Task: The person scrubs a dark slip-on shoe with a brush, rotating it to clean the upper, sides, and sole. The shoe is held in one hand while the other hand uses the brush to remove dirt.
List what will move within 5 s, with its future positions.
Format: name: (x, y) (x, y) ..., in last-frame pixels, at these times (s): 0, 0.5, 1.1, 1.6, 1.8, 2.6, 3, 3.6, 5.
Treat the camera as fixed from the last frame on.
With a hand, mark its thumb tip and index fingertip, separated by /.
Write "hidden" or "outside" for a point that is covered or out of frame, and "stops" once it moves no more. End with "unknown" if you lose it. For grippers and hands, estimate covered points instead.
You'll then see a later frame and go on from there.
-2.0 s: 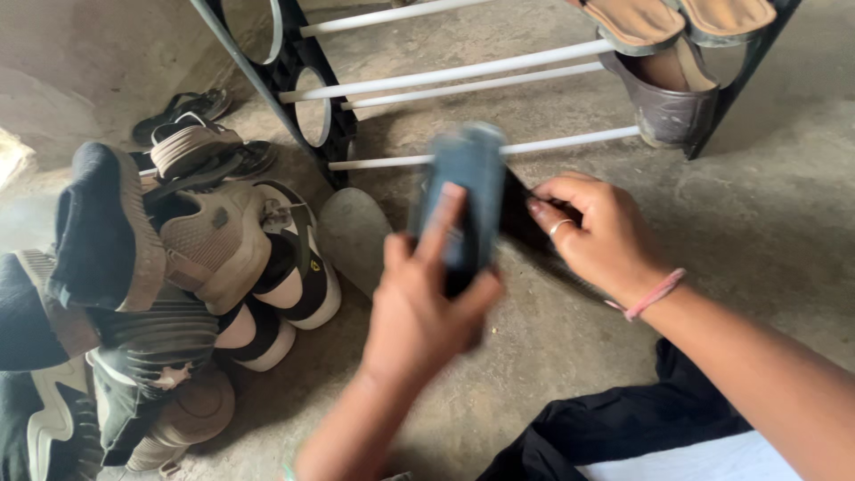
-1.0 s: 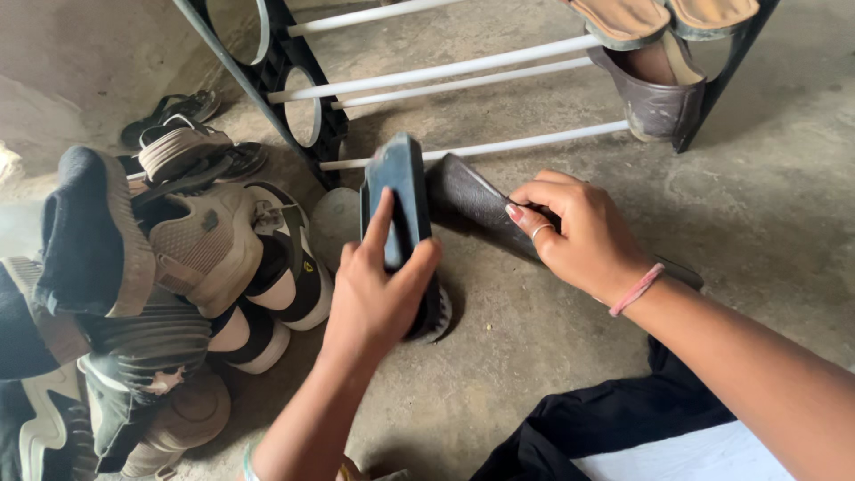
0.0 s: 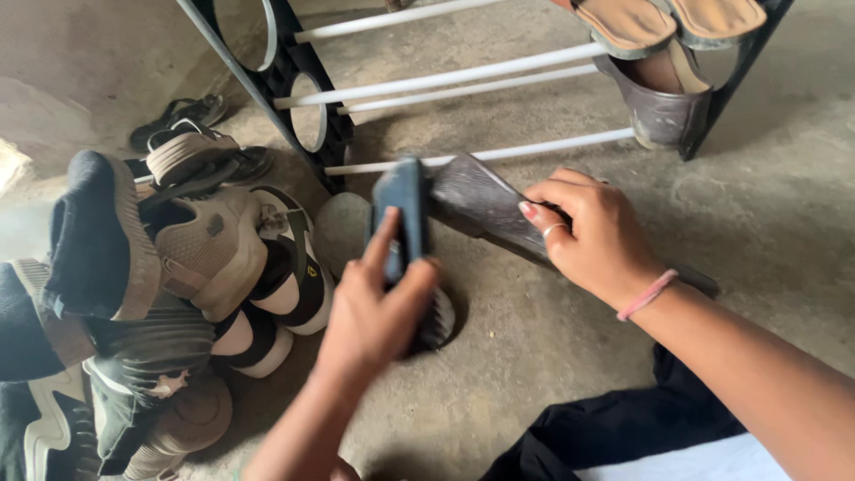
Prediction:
dark blue shoe brush: (401, 251) (451, 267) (402, 249) (391, 248) (432, 258) (422, 256) (411, 253) (407, 245) (436, 263)
dark brown slip-on shoe: (557, 232) (565, 240) (564, 234) (555, 226) (561, 232) (563, 233) (563, 223) (563, 235) (569, 245)
left hand: (423, 272)/(388, 218) (467, 283)/(421, 208) (427, 260)/(399, 206) (419, 255)/(388, 210) (441, 275)/(402, 200) (437, 267)/(398, 194) (435, 275)/(391, 204) (445, 273)/(404, 202) (467, 298)/(428, 206)
right hand: (531, 206)/(529, 204) (532, 220)/(521, 210) (520, 221)/(521, 218) (517, 226)/(516, 220) (537, 220)/(521, 211) (532, 214)/(525, 204) (534, 203)/(537, 197) (525, 225)/(524, 217) (530, 223)/(525, 217)

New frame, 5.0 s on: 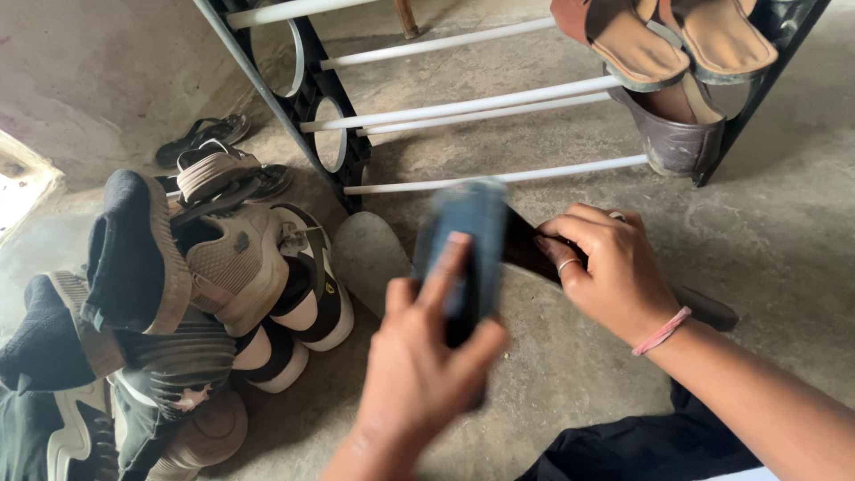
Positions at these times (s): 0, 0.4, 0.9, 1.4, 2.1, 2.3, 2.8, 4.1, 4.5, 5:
dark blue shoe brush: (458, 281) (439, 272) (475, 280) (489, 278) (486, 289) (445, 254) (431, 262) (414, 274) (414, 277) (450, 287)
dark brown slip-on shoe: (588, 265) (578, 257) (583, 270) (565, 273) (568, 285) (564, 275) (560, 268) (569, 262) (571, 257) (578, 263)
left hand: (489, 316)/(450, 225) (475, 305)/(430, 228) (500, 326)/(458, 235) (505, 331)/(477, 226) (504, 341)/(473, 240) (486, 310)/(447, 222) (479, 300)/(432, 220) (457, 297)/(414, 227) (447, 289)/(410, 229) (468, 312)/(432, 233)

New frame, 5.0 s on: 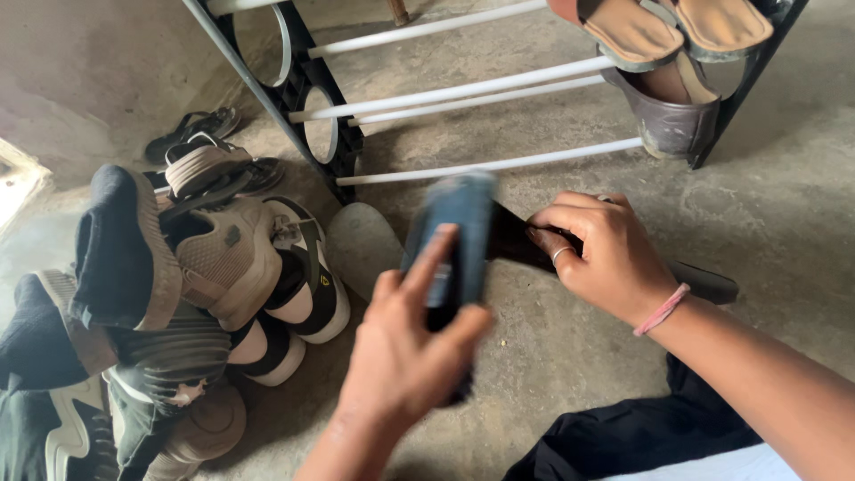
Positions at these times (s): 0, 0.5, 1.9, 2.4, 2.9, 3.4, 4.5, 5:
dark blue shoe brush: (448, 277) (379, 254) (456, 277) (494, 285) (494, 261) (449, 241) (494, 277) (447, 247)
dark brown slip-on shoe: (577, 251) (534, 233) (558, 241) (574, 269) (569, 271) (538, 277) (563, 273) (536, 271)
left hand: (466, 301)/(429, 222) (358, 238)/(396, 248) (493, 313)/(446, 223) (533, 320)/(469, 228) (539, 294)/(452, 210) (507, 278)/(425, 212) (541, 308)/(459, 212) (502, 286)/(427, 213)
right hand: (542, 238)/(536, 230) (526, 231)/(530, 220) (551, 237)/(509, 191) (638, 138)/(525, 184) (641, 120)/(498, 185) (610, 150)/(474, 227) (647, 108)/(482, 182) (616, 138)/(474, 209)

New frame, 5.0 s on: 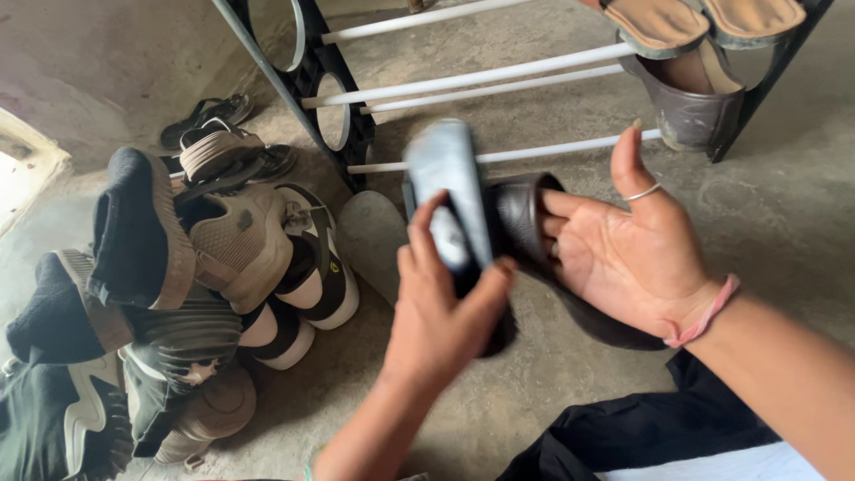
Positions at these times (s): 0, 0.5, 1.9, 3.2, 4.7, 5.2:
dark blue shoe brush: (458, 237) (467, 254) (425, 224) (497, 278) (498, 270) (434, 283)
dark brown slip-on shoe: (550, 261) (552, 268) (532, 207) (589, 201) (597, 201) (574, 212)
left hand: (515, 276)/(438, 202) (508, 285)/(434, 219) (413, 259)/(415, 186) (493, 315)/(505, 201) (489, 311)/(499, 220) (415, 253)/(448, 276)
right hand: (638, 123)/(486, 198) (631, 137)/(486, 204) (566, 164)/(536, 173) (634, 124)/(605, 132) (640, 119)/(615, 129) (671, 87)/(624, 109)

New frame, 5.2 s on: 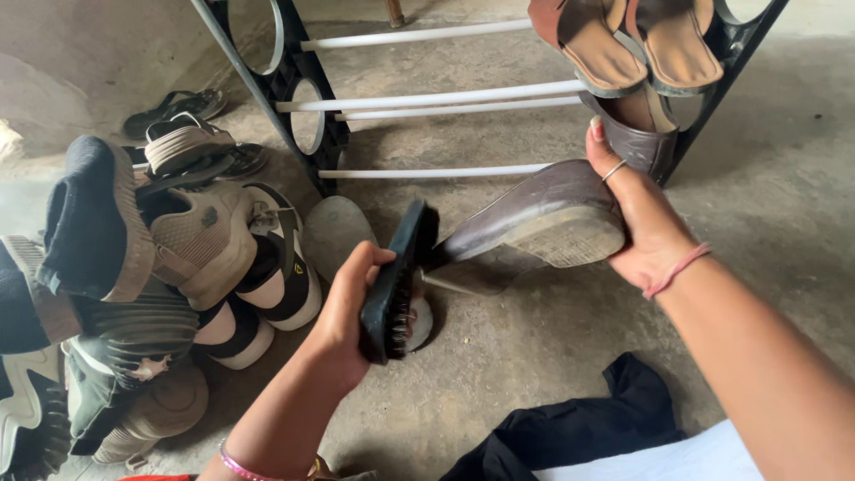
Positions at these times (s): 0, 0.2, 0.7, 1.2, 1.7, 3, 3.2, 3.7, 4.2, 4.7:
dark blue shoe brush: (399, 281) (401, 292) (404, 306) (392, 297) (436, 268) (421, 269) (438, 262) (417, 259) (404, 262) (380, 257)
dark brown slip-on shoe: (525, 224) (540, 239) (498, 276) (492, 267) (505, 233) (489, 238) (490, 234) stops
left hand: (384, 252)/(413, 275) (388, 260)/(413, 287) (397, 268)/(417, 294) (377, 264)/(405, 282) (461, 312)/(428, 221) (445, 302)/(413, 226) (453, 311)/(424, 232) (436, 291)/(405, 221) (427, 277)/(396, 217) (410, 262)/(375, 211)
right hand: (603, 126)/(570, 140) (589, 175)/(577, 197) (558, 306)/(581, 282) (527, 300)/(527, 292) (542, 196)/(543, 215) (536, 207)/(551, 235) (552, 197)/(551, 233) (555, 197)/(551, 232) (538, 210)/(552, 241) (546, 194)/(559, 234)

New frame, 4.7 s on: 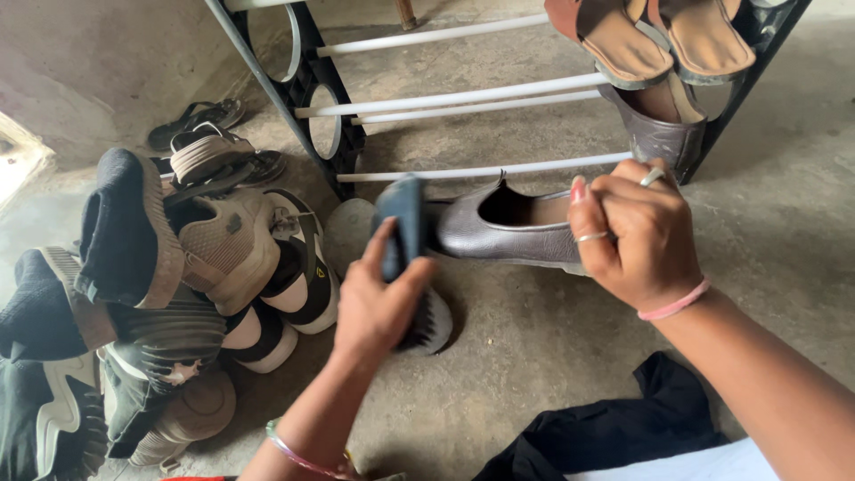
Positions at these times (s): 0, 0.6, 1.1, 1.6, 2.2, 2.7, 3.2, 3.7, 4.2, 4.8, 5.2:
dark blue shoe brush: (402, 258) (425, 264) (359, 258) (402, 284) (419, 297) (466, 304) (510, 285) (465, 246) (426, 239) (463, 252) (433, 240)
dark brown slip-on shoe: (514, 227) (511, 229) (485, 237) (505, 257) (524, 272) (543, 293) (552, 258) (551, 255) (554, 254) (545, 251) (544, 256)
left hand: (433, 263)/(395, 211) (461, 290)/(418, 214) (354, 230)/(370, 252) (409, 257)/(413, 280) (429, 273)/(435, 291) (481, 296)/(472, 280) (521, 341)/(483, 236) (496, 294)/(452, 191) (462, 279)/(413, 195) (480, 311)/(448, 216) (464, 282)/(412, 195)
right hand: (577, 188)/(592, 229) (573, 185)/(581, 226) (569, 200)/(579, 233) (517, 255)/(564, 252) (523, 260)/(538, 260) (541, 253)/(522, 253) (612, 176)/(517, 214) (635, 156)/(510, 204) (627, 133)/(490, 193) (618, 145)/(496, 197) (615, 137)/(505, 191)

